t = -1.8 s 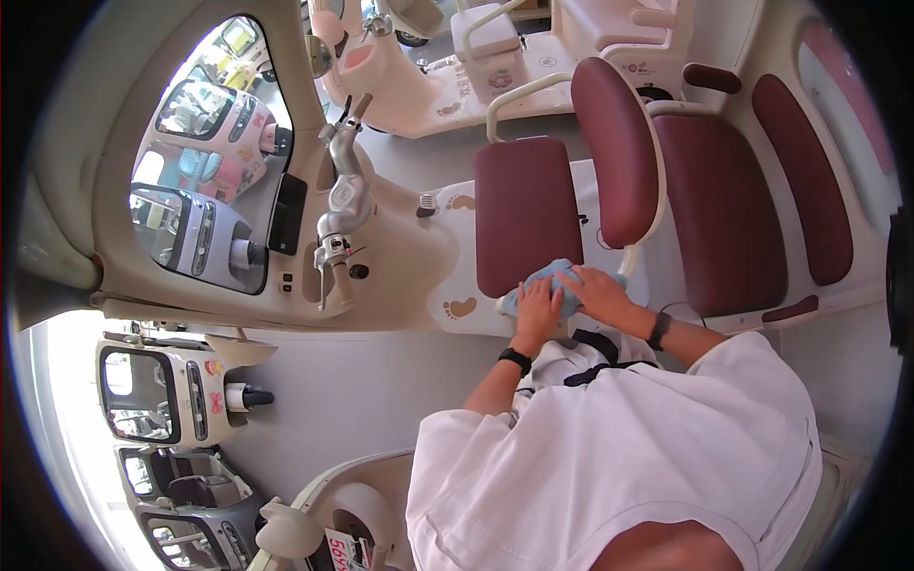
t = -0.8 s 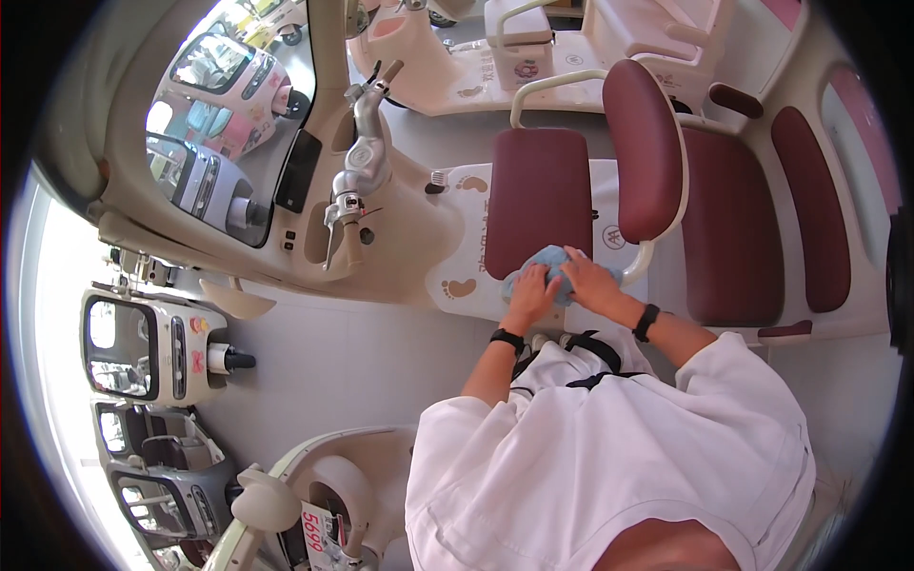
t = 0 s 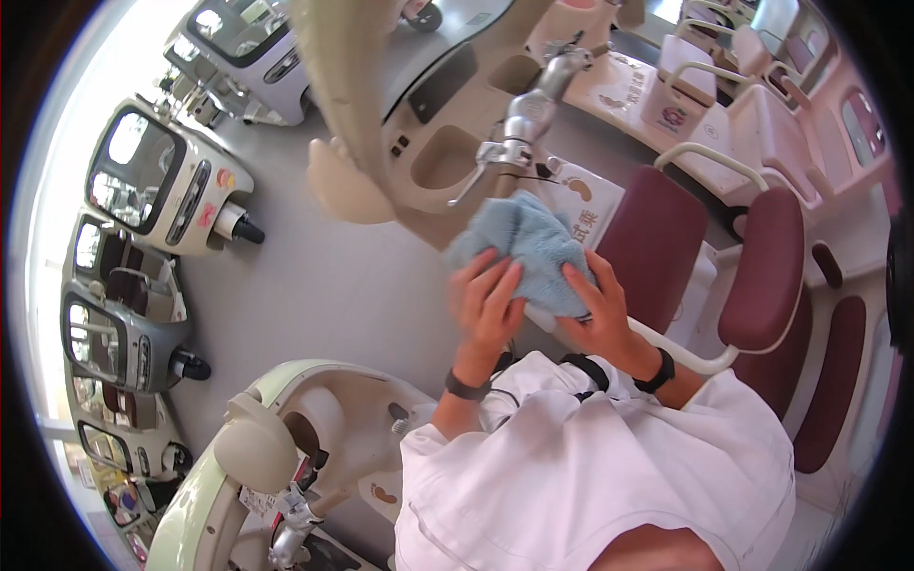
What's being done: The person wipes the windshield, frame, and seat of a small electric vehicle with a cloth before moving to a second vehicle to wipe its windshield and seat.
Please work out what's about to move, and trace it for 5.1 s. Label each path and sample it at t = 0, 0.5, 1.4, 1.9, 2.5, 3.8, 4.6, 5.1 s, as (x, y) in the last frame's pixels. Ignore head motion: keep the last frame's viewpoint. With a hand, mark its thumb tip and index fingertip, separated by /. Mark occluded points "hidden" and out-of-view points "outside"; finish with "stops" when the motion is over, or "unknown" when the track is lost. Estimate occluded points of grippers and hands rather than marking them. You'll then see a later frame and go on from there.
light blue cleaning cloth: (523, 250) (343, 178) (374, 136) (358, 145) (378, 159) (289, 83) (242, 35) (232, 21)
left hand: (516, 287)/(514, 265) (328, 200)/(319, 172) (338, 165)/(345, 112) (344, 173)/(347, 127) (383, 173)/(393, 146) (286, 90)/(292, 89) (243, 43)/(240, 40) (235, 25)/(228, 20)
right hand: (560, 308)/(560, 266) (371, 246)/(335, 190) (357, 244)/(324, 231) (336, 218)/(302, 200) (356, 186)/(348, 133) (287, 86)/(290, 71) (249, 40)/(242, 31) (234, 22)/(230, 14)

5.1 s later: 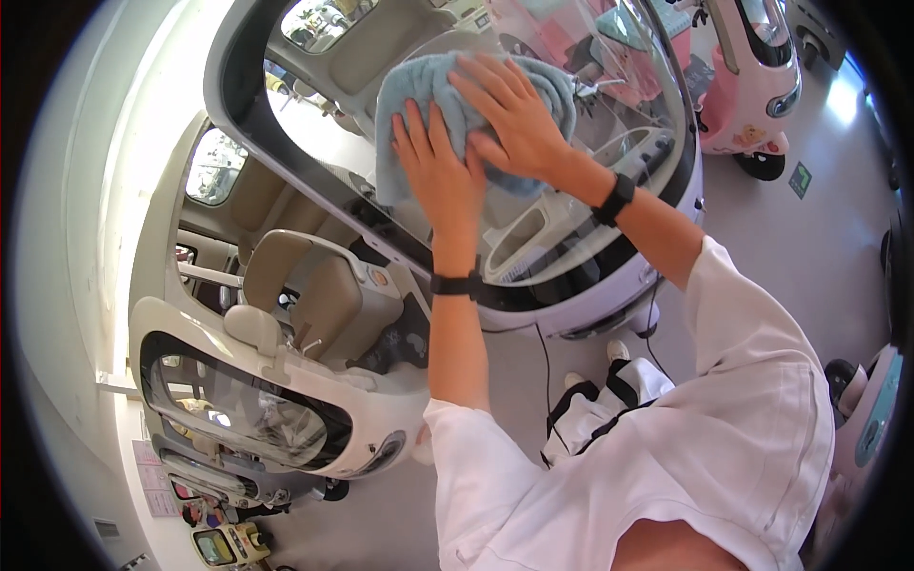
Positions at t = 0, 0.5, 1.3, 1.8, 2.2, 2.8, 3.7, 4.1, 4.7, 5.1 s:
light blue cleaning cloth: (464, 121) (491, 141) (464, 90) (469, 125) (524, 176) (509, 153) (505, 166) (552, 260) (530, 239) (545, 252)
left hand: (473, 136)/(439, 101) (500, 172)/(462, 141) (466, 85)/(424, 50) (463, 144)/(423, 109) (540, 207)/(507, 175) (516, 182)/(477, 152) (498, 198)/(476, 160) (554, 292)/(543, 269) (531, 262)/(522, 233) (542, 280)/(532, 255)
right hand: (473, 131)/(451, 80) (499, 162)/(476, 125) (469, 74)/(446, 28) (465, 126)/(432, 92) (541, 189)/(525, 155) (517, 168)/(499, 132) (517, 170)/(495, 142) (567, 274)/(556, 256) (550, 246)/(535, 227) (561, 268)/(547, 249)

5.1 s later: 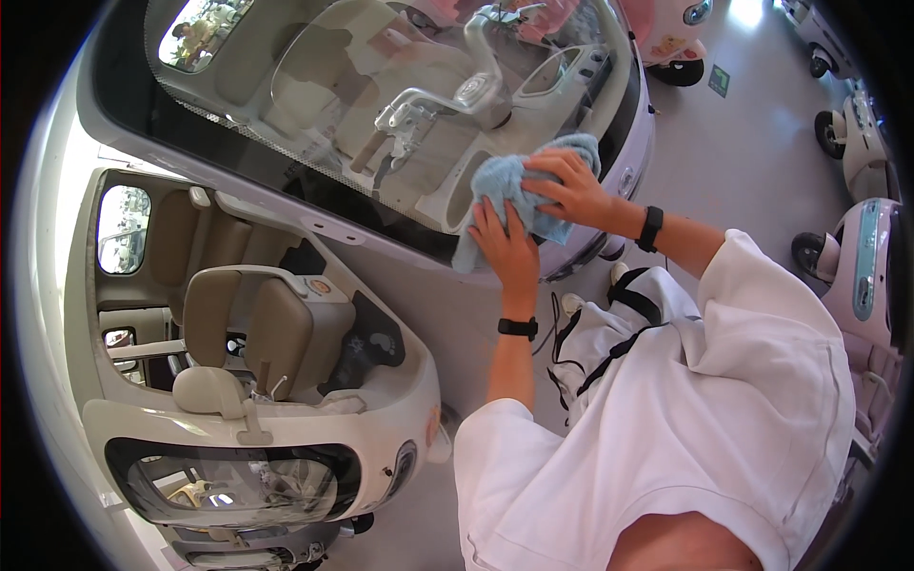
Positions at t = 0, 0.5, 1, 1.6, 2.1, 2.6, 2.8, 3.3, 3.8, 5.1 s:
light blue cleaning cloth: (518, 190) (554, 185) (606, 106) outside (601, 102) (582, 71) (589, 125) (507, 117) (544, 184) (375, 209)
left hand: (520, 223)/(505, 197) (557, 213)/(540, 190) (613, 139)/(598, 114) (580, 17)/outside (603, 148)/(591, 121) (589, 106)/(571, 80) (588, 161)/(578, 135) (512, 160)/(492, 122) (552, 214)/(532, 193) (373, 226)/(350, 187)
right hand: (542, 203)/(526, 183) (578, 178)/(560, 170) (626, 93)/(614, 84) outside (626, 95)/(613, 79) (605, 79)/(592, 47) (613, 127)/(598, 100) (530, 124)/(513, 88) (567, 192)/(551, 169) (407, 198)/(378, 160)

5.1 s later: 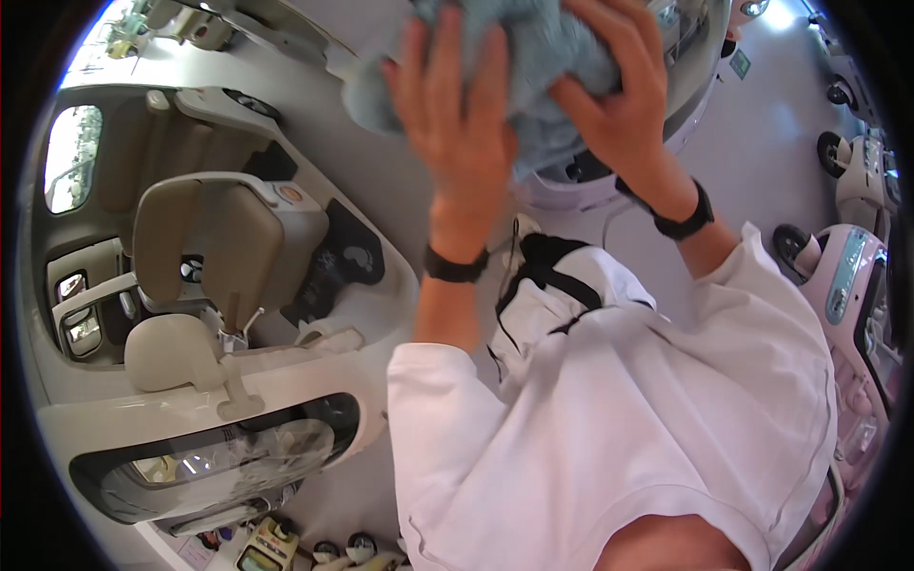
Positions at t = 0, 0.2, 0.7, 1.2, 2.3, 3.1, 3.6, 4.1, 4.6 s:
light blue cleaning cloth: (514, 71) (481, 59) (498, 59) (464, 112) outside (345, 37) (293, 4) outside outside
left hand: (494, 94)/(492, 27) (464, 73)/(408, 2) (480, 90)/(476, 71) (445, 132)/(439, 123) (370, 24)/(335, 24) (340, 64)/(329, 29) (288, 20)/(287, 5) outside outside
right hand: (553, 73)/(561, 8) (524, 49)/outside (516, 108)/(552, 38) (465, 159)/(489, 122) (406, 60)/(414, 26) (349, 60)/(357, 24) (301, 16)/outside outside outside

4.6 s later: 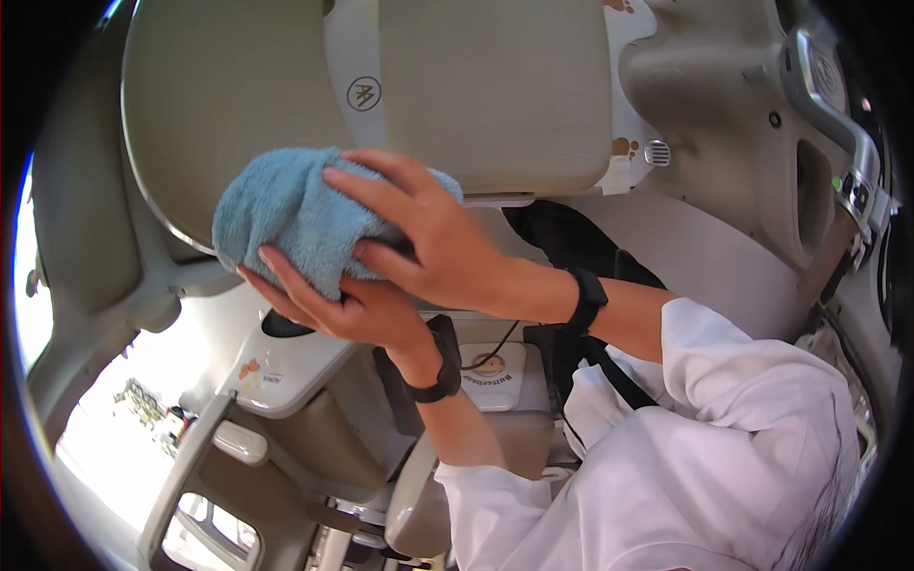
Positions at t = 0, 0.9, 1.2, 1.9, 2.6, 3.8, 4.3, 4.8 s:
light blue cleaning cloth: (307, 217) (230, 152) (205, 65) (201, 196) (245, 225) (186, 379) (164, 332) (266, 204)
left hand: (327, 252)/(264, 244) (124, 191)/(98, 165) (115, 75)/(119, 38) (185, 262)/(176, 194) (276, 245)/(210, 220) (215, 387)/(187, 390) (211, 346)/(162, 331) (293, 231)/(259, 197)
right hand: (362, 248)/(333, 176) (143, 200)/(150, 91) (142, 90)/outside (252, 271)/(237, 176) (281, 241)/(212, 178) (200, 381)/(170, 378) (191, 355)/(143, 346) (294, 251)/(260, 212)

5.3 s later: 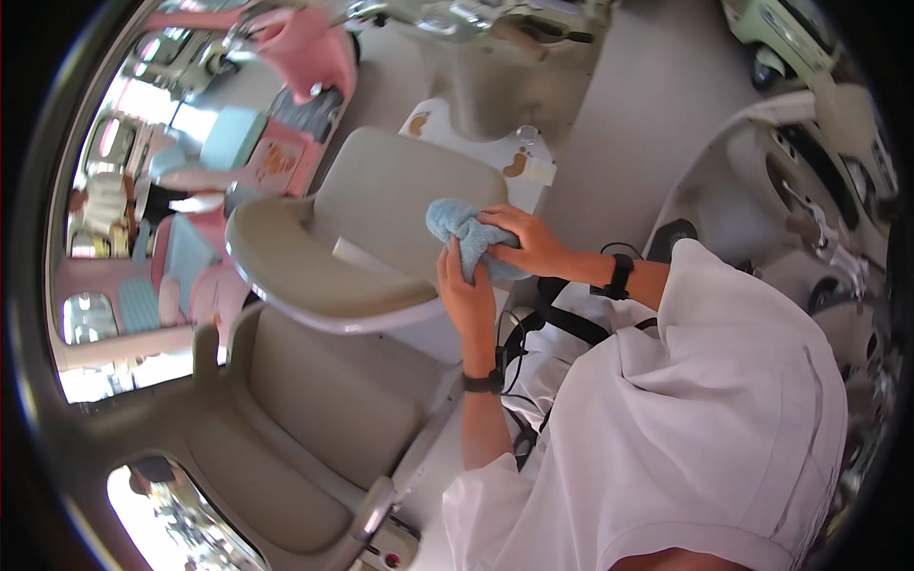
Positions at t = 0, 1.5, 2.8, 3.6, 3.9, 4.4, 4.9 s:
light blue cleaning cloth: (468, 236) outside outside outside outside outside outside
left hand: (473, 259)/(454, 232) outside outside outside outside outside outside
right hand: (493, 248)/(480, 217) outside outside outside outside outside outside

